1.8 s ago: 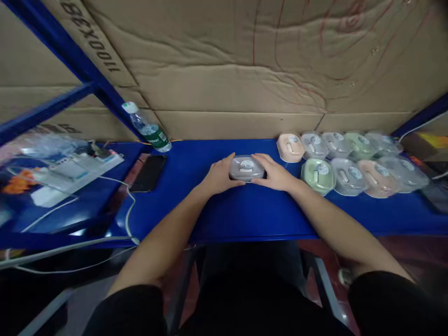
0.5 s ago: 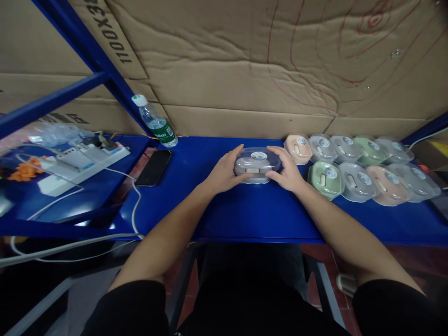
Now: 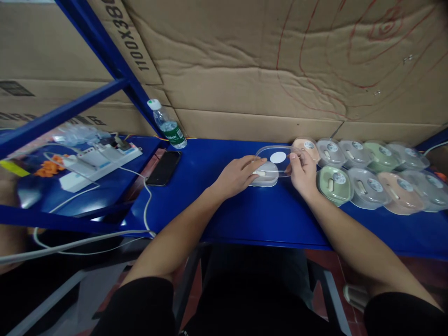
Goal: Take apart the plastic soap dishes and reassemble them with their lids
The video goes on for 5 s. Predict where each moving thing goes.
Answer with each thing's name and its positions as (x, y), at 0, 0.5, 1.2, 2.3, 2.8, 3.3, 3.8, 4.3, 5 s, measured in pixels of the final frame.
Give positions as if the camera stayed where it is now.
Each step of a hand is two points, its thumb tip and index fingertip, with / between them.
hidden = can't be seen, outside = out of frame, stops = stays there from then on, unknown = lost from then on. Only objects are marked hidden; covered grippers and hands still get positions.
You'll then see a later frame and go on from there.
clear soap dish lid: (275, 161) (205, 137) (196, 147) stops
gray slotted soap dish body: (265, 175) (265, 175) (256, 175) (261, 170) (262, 168) (266, 164) (275, 163) (273, 156) (220, 149)
left hand: (257, 174)/(263, 161) (213, 149)/(209, 149) (205, 154)/(200, 154) (258, 184)/(255, 159) (256, 184)/(252, 155) (244, 171)/(254, 158) (259, 179)/(259, 150) (254, 175)/(256, 148) (223, 160)/(218, 159)
right hand: (291, 153)/(286, 157) (266, 175)/(269, 155) (261, 189)/(262, 161) (263, 181)/(265, 160) (265, 178)/(268, 158) (274, 167)/(275, 156) (301, 149)/(291, 155) (296, 148)/(289, 150) (270, 177)/(266, 170)

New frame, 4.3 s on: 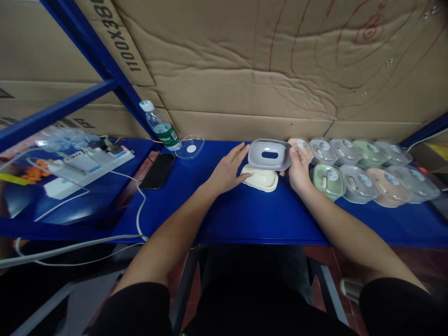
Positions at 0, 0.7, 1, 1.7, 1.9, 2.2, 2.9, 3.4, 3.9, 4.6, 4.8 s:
gray slotted soap dish body: (270, 155) (217, 149) (215, 148) stops
cream soap dish tray: (260, 178) (258, 178) (259, 174) (243, 162) (239, 156) (235, 150) stops
clear soap dish lid: (301, 147) (301, 147) (301, 147) (301, 147) (301, 147) (301, 147) (270, 154) (259, 166) (267, 159) (186, 145) (188, 147)
pink slotted soap dish body: (302, 150) (302, 150) (302, 150) (302, 150) (302, 150) (302, 150) (269, 157) (260, 171) (264, 173) (260, 171) (259, 173)
left hand: (251, 175)/(252, 148) (219, 161)/(214, 160) (220, 159)/(210, 159) (222, 160)/(211, 162) (221, 159)/(211, 160) (222, 158)/(212, 157) (225, 156)/(217, 149) (253, 184)/(252, 161) (251, 175)/(255, 170) (191, 151)/(187, 155) (195, 155)/(191, 159)
right hand: (291, 146)/(284, 149) (267, 176)/(263, 169) (271, 175)/(265, 166) (253, 183)/(250, 169) (246, 175)/(247, 162) (244, 167)/(245, 152) (265, 168)/(267, 153) (261, 176)/(263, 154) (284, 143)/(281, 146) (260, 172)/(263, 157) (260, 173)/(262, 158)

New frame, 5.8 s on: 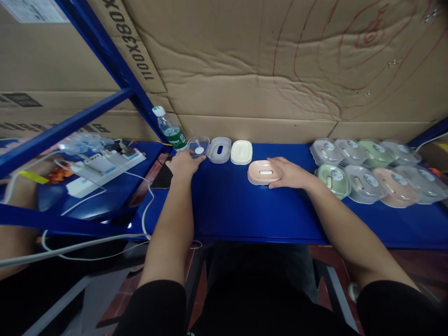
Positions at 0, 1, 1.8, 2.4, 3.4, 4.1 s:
pink slotted soap dish body: (265, 172) (260, 169) (265, 161) (270, 160) (219, 147) (219, 146)
cream soap dish tray: hidden hidden (260, 180) (260, 180) (260, 177) (261, 171)
left hand: (204, 156)/(193, 155) (252, 184)/(254, 158) (249, 171)/(253, 158) (253, 174)/(256, 160) (219, 160)/(212, 155) (220, 155)/(215, 158)
right hand: (268, 187)/(264, 160) (262, 183)/(261, 159) (276, 165)/(273, 145) (283, 146)/(284, 149) (272, 172)/(272, 173) (274, 164)/(274, 163)

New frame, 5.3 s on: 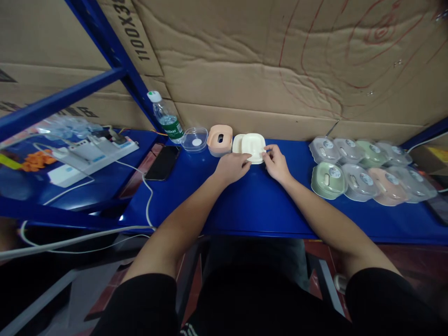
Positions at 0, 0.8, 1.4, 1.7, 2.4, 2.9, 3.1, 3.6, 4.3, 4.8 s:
clear soap dish lid: (329, 178) (329, 178) (305, 171) (272, 164) (271, 156) (259, 136) (199, 112) (194, 132) (194, 137) (197, 136)
green slotted soap dish body: (328, 181) (328, 181) (304, 174) (271, 167) (264, 170) stops
left hand: (248, 162)/(250, 157) (238, 157)/(240, 150) (256, 171)/(256, 160) (258, 179)/(258, 157) (256, 167)/(257, 153) (248, 158)/(241, 152) (206, 132)/(199, 132) (202, 141)/(195, 144) (204, 144)/(193, 141) (204, 147)/(196, 148)
right hand: (263, 154)/(263, 150) (256, 168)/(253, 153) (284, 169)/(287, 150) (276, 179)/(272, 154) (282, 152)/(281, 149) (300, 140)/(290, 139) (272, 159)/(275, 150) (266, 171)/(266, 159) (266, 189)/(262, 160) (266, 187)/(262, 161)

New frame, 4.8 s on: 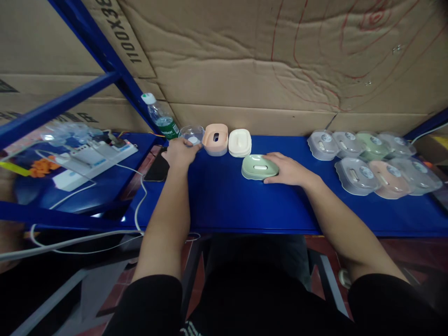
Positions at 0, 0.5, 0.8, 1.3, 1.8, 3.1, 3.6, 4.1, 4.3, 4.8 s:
green slotted soap dish body: (260, 167) (260, 163) (258, 161) (261, 159) (271, 153) (214, 130) stops
cream soap dish tray: hidden hidden hidden (260, 175) (260, 175) (261, 174) (257, 153) (243, 136) (239, 136) (239, 140)
left hand: (201, 146)/(192, 148) (206, 135)/(199, 131) (254, 175)/(252, 149) (251, 182)/(253, 146) (253, 170)/(256, 145) (220, 144)/(210, 134) (255, 177)/(255, 159) (240, 155)/(238, 143) (237, 152)/(235, 141) (234, 155)/(233, 148)
right hand: (263, 184)/(259, 158) (261, 177)/(261, 153) (260, 173)/(260, 153) (262, 160)/(264, 153) (300, 135)/(281, 143) (273, 166)/(271, 167) (271, 153)/(272, 147) (251, 162)/(252, 140) (249, 164)/(249, 140) (264, 160)/(264, 140)

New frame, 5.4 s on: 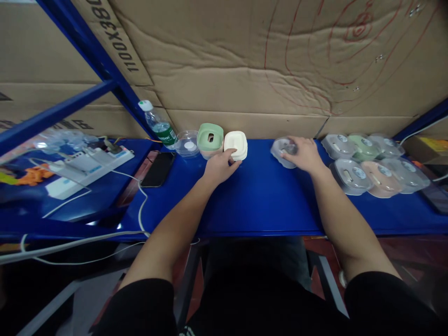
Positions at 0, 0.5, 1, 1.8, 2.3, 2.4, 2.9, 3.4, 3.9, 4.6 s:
clear soap dish lid: (285, 151) (261, 162) (264, 157) (177, 129) (183, 139) stops
gray slotted soap dish body: (284, 154) (261, 167) (261, 169) (261, 169) (260, 168) (260, 167) (259, 166) (254, 165) (255, 163) (265, 154)
left hand: (238, 162)/(236, 151) (246, 175)/(244, 155) (251, 172)/(258, 157) (183, 142)/(174, 139) (191, 140)/(182, 143) (188, 139)/(180, 141) (187, 134)/(177, 130) (252, 181)/(249, 151) (251, 183)/(253, 154) (247, 170)/(254, 151)
right hand: (280, 154)/(286, 139) (263, 173)/(261, 154) (275, 144)/(275, 143) (266, 159)/(265, 151) (263, 163)/(262, 154) (260, 168)/(260, 156) (261, 182)/(256, 157) (256, 182)/(254, 159) (258, 170)/(259, 154) (294, 139)/(278, 147)

